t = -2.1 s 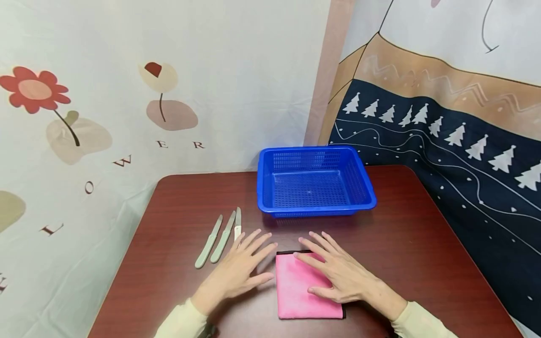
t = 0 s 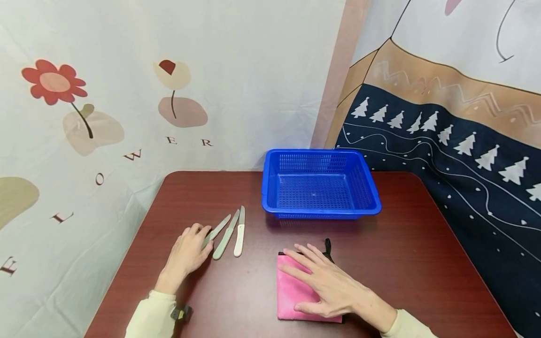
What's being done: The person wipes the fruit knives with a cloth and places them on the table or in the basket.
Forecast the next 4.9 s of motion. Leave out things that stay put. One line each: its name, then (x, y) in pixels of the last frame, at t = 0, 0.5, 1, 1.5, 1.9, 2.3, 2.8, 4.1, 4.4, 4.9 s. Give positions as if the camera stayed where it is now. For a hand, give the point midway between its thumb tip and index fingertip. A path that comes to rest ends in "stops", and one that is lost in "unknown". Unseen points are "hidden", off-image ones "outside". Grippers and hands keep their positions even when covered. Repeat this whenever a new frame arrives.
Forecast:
green-handled fruit knife: (211, 236) (211, 233) (211, 227) (221, 226) (230, 224) (234, 225) (246, 225) (274, 221) (278, 220) (280, 225)
pink cloth with black trim: (309, 286) (309, 286) (309, 286) (308, 286) (307, 286) (309, 283) (313, 279) (323, 233) (317, 226) (304, 230)
left hand: (203, 235) (200, 236) (200, 231) (210, 229) (217, 228) (224, 229) (235, 230) (266, 224) (271, 224) (275, 224)
right hand: (279, 288) (279, 294) (281, 297) (282, 295) (283, 290) (287, 282) (294, 276) (313, 230) (305, 227) (289, 234)

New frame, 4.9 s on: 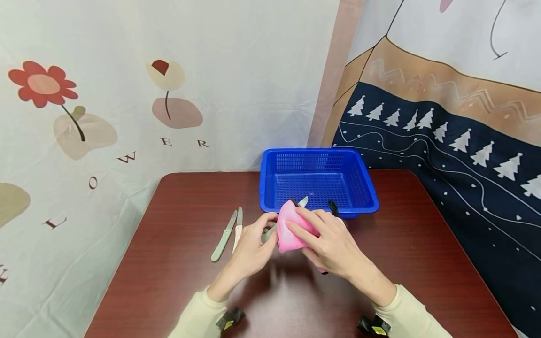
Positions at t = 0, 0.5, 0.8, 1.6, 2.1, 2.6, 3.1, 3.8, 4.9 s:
pink cloth with black trim: (302, 230) (303, 228) (310, 220) (328, 207) (313, 215) (299, 227) (307, 221) (322, 208) (301, 229)
right hand: (287, 235) (287, 231) (295, 224) (316, 209) (299, 218) (283, 230) (291, 223) (307, 212) (287, 232)

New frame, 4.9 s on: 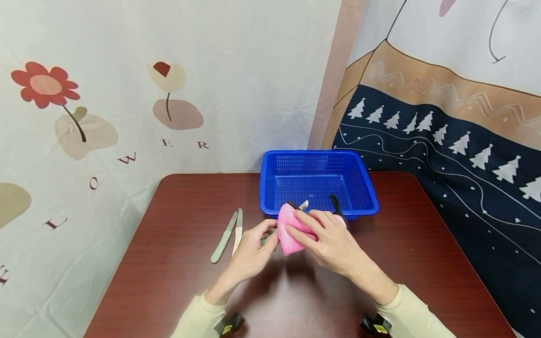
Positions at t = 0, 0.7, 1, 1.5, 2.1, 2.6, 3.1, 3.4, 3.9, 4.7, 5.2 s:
pink cloth with black trim: (302, 230) (306, 225) (312, 219) (321, 211) (336, 201) (306, 224) (300, 227) (303, 223) (312, 214) (327, 203) (307, 219)
right hand: (287, 233) (291, 228) (296, 224) (305, 215) (323, 204) (292, 226) (284, 229) (288, 224) (297, 216) (312, 205) (293, 222)

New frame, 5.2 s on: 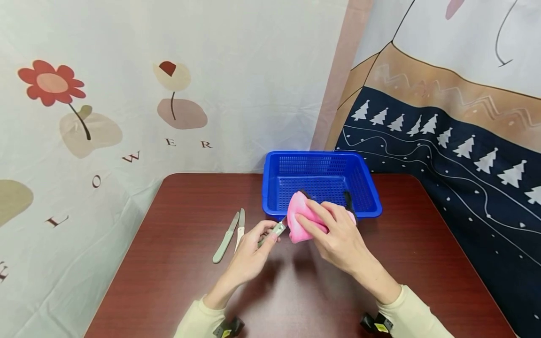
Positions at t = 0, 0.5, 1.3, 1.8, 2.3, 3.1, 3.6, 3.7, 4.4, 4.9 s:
pink cloth with black trim: (311, 221) (301, 232) (313, 220) (321, 212) (331, 205) (335, 210) (331, 212) (330, 213) (313, 224) (301, 234)
right hand: (297, 223) (287, 235) (299, 222) (304, 215) (316, 208) (320, 211) (317, 215) (315, 216) (300, 227) (289, 237)

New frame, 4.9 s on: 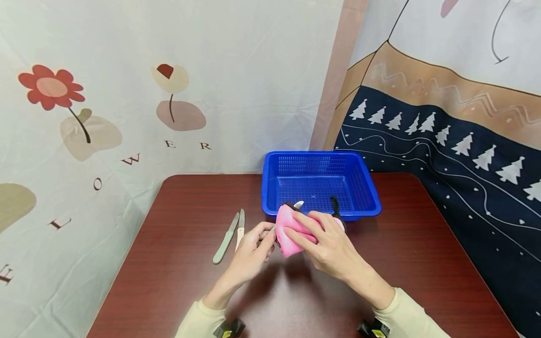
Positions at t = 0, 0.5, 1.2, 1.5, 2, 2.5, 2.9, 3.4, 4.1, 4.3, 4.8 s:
pink cloth with black trim: (299, 233) (302, 230) (316, 215) (322, 210) (328, 205) (300, 232) (297, 233) (308, 222) (321, 212) (324, 211) (330, 208)
right hand: (287, 236) (289, 231) (300, 218) (305, 213) (313, 207) (287, 233) (283, 235) (294, 224) (305, 215) (308, 213) (314, 209)

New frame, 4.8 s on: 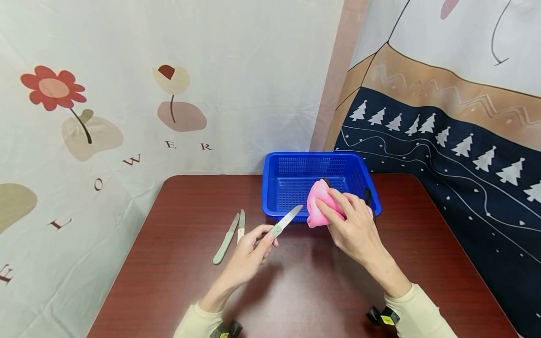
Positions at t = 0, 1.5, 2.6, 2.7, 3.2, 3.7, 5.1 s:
pink cloth with black trim: (330, 208) (307, 225) (328, 209) (330, 209) (327, 210) (306, 229) (310, 218)
right hand: (314, 210) (292, 227) (311, 210) (313, 209) (312, 212) (293, 231) (296, 220)

